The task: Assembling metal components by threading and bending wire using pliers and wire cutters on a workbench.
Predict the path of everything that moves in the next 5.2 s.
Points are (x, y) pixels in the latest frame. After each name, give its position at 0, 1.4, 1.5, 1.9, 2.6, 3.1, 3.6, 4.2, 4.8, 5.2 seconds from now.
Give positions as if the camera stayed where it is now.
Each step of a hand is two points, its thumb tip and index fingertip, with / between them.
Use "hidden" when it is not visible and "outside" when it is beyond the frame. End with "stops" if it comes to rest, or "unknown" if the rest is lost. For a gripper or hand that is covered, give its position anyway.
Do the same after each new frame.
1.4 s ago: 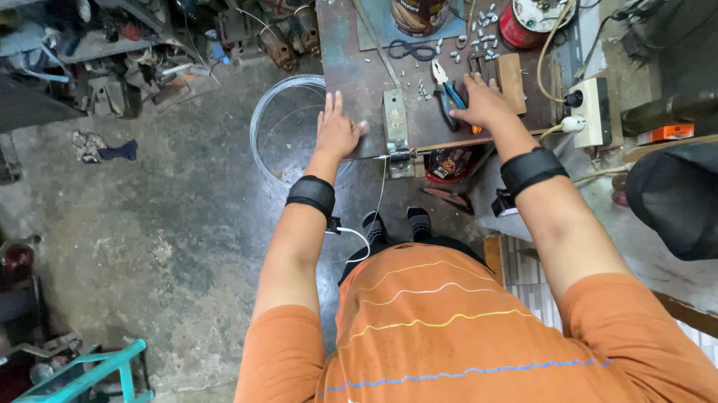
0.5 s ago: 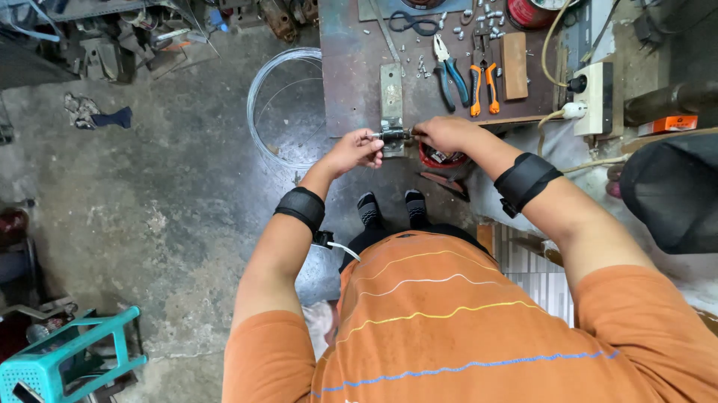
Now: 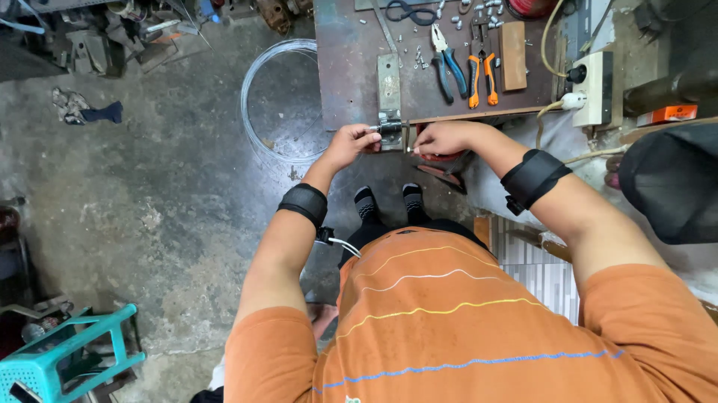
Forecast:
metal crank of the winding jig: (406, 137) (410, 105) (410, 104) (410, 106) (410, 119) (406, 119) (411, 120) (411, 137) (415, 143) (412, 144)
length of thin steel wire: (374, 140) (375, 136) (376, 136) (376, 136) (376, 137) (373, 131) (380, 153) (381, 171) (381, 178) (377, 177)
left hand: (377, 134)/(379, 139) (380, 137)/(381, 128) (380, 137)/(381, 128) (381, 136)/(382, 129) (381, 132)/(383, 135) (374, 127)/(378, 138) (384, 140)/(377, 128) (386, 169)/(379, 153) (388, 173)/(379, 160) (386, 174)/(378, 161)
right hand: (417, 154)/(416, 158) (419, 89)/(414, 79) (419, 88)/(414, 80) (417, 92)/(412, 85) (416, 117)/(413, 115) (412, 121)/(411, 121) (418, 120)/(415, 116) (422, 137)/(418, 130) (424, 143)/(420, 134) (422, 145)/(420, 137)

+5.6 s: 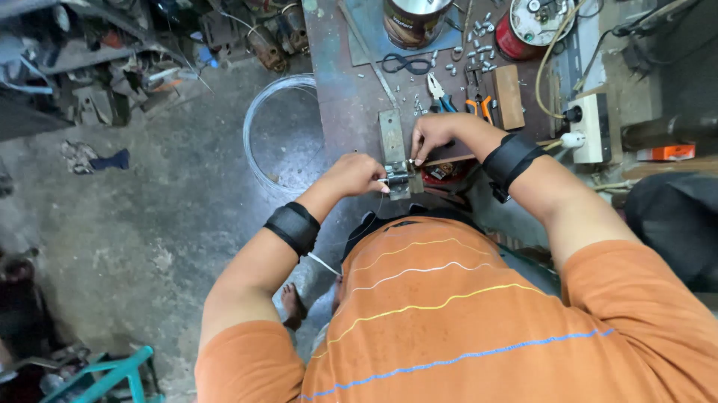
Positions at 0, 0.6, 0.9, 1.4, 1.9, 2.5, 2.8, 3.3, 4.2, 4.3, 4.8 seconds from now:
metal crank of the winding jig: (412, 167) (398, 152) (395, 140) (399, 131) (398, 131) (395, 142) (396, 144) (397, 130) (396, 135) (397, 142) (399, 129)
length of thin steel wire: (380, 199) (366, 167) (363, 157) (369, 148) (366, 139) stops
left hand: (386, 193)/(379, 181) (369, 165)/(370, 171) (363, 152)/(370, 159) (371, 145)/(374, 149) (369, 136)/(373, 140) stops
right hand: (420, 166)/(414, 159) (405, 151)/(402, 148) (401, 140)/(398, 136) (402, 126)/(405, 131) (402, 135)/(410, 142) (403, 154)/(406, 168) (408, 166)/(410, 174) (409, 135)/(405, 146) (403, 144)/(401, 137) (410, 163)/(406, 154) (413, 136)/(406, 134)

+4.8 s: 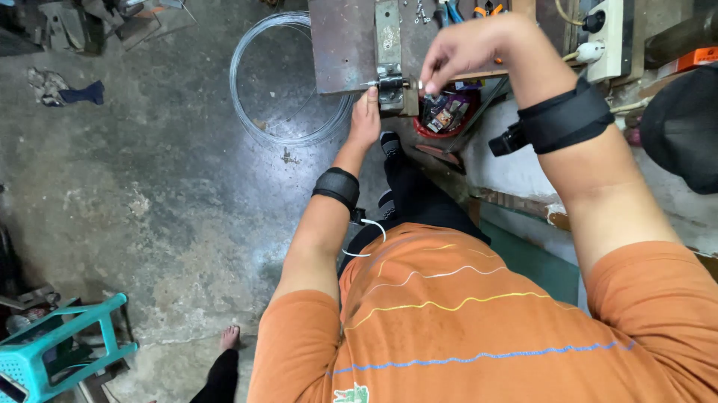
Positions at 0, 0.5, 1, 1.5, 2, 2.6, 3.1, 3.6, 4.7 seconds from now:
metal crank of the winding jig: (416, 84) (410, 82) (414, 85) (408, 79) (412, 100) (407, 102) (415, 68) (411, 105) (415, 100)
right hand: (432, 93)/(423, 90) (419, 92)/(414, 85) (434, 100)/(423, 92) (423, 86)/(413, 74) (431, 123)/(425, 116) (422, 120)/(414, 103) (430, 60)/(424, 49) (428, 137)/(419, 124) (432, 114)/(426, 110)

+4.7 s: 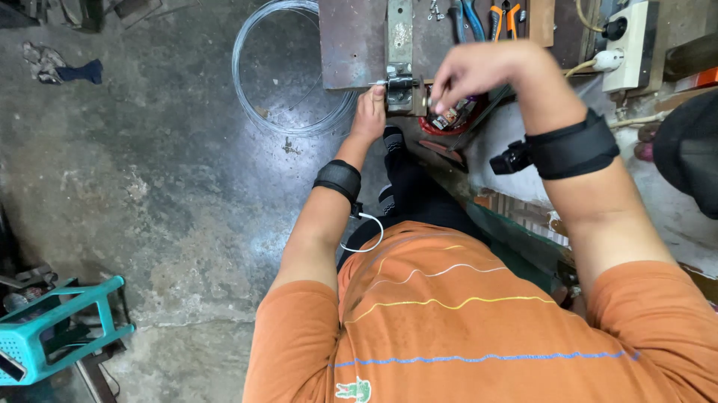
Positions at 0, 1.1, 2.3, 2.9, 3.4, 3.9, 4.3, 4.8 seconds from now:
orange-handled wire cutters: (505, 18) (505, 18) (505, 18) (505, 18) (570, 103) (549, 111) (582, 96) (617, 73)
metal crank of the winding jig: (425, 95) (433, 86) (440, 83) (421, 164) stops
length of thin steel wire: (379, 87) (379, 86) (329, 61) (400, 4) (411, 7) (418, 14) (411, 11) (417, 8)
left hand: (381, 94)/(380, 84) (381, 94)/(378, 83) (326, 55)/(323, 51) (398, 11)/(400, 3) (409, 11)/(414, 0) (412, 25)/(419, 10) (408, 22)/(412, 10) (415, 17)/(415, 20)
right hand: (440, 111)/(434, 107) (442, 99)/(436, 98) (465, 85)/(456, 83) (469, 86)/(488, 86) (473, 99)/(494, 103) (483, 92)/(499, 84) (516, 73)/(531, 62) (478, 61)/(473, 51)

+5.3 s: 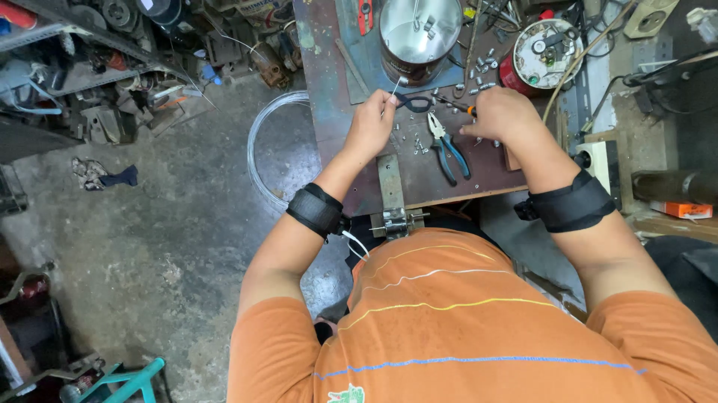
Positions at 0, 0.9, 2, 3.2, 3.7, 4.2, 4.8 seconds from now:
orange-handled wire cutters: (469, 111) (446, 115) (450, 125) (449, 125) (434, 119) (448, 117) (452, 120)
length of thin steel wire: (394, 91) (395, 95) (398, 107) (404, 107) (402, 100) (301, 158) (291, 157)
left hand: (394, 98)/(392, 101) (392, 104)/(391, 106) (397, 113)/(391, 115) (404, 119)/(396, 119) (399, 110)/(393, 109) (387, 142)/(383, 144) (382, 163)/(373, 160)
right hand: (464, 134)/(485, 119) (451, 119)/(450, 125) (448, 127)/(440, 133) (439, 140)/(436, 150) (422, 139)/(434, 143) (436, 125)/(449, 121) (431, 144)/(459, 115)

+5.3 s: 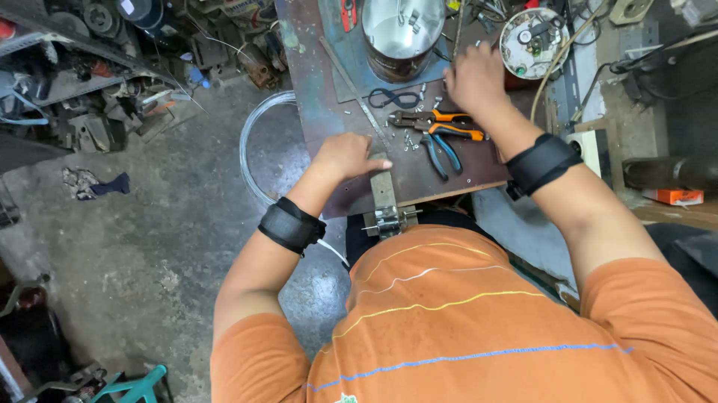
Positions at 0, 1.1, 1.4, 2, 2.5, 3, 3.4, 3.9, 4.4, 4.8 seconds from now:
orange-handled wire cutters: (438, 123) (438, 123) (438, 123) (438, 123) (438, 123) (438, 123) (434, 112) (433, 118) (461, 108) (457, 106)
length of thin steel wire: (331, 193) (343, 202) (345, 200) (348, 196) hidden hidden hidden hidden hidden hidden
small dark metal pin tool: hidden hidden hidden (439, 58) (406, 124) (390, 126) (388, 138) stops
left hand: (386, 171)/(359, 157) (383, 151)/(370, 147) (381, 150)/(369, 145) (370, 146)/(359, 137) (401, 136)/(395, 117) (399, 131)/(396, 118) (395, 141)/(402, 128) (395, 144)/(397, 128) stops
right hand: (443, 75)/(460, 72) (476, 14)/(481, 11) (467, 34)/(469, 32) (446, 63)/(446, 54) (424, 123)/(420, 113) (428, 112)/(418, 109) (439, 134)/(453, 120) (436, 137)/(444, 103) (454, 122)/(480, 114) (447, 123)/(466, 108)

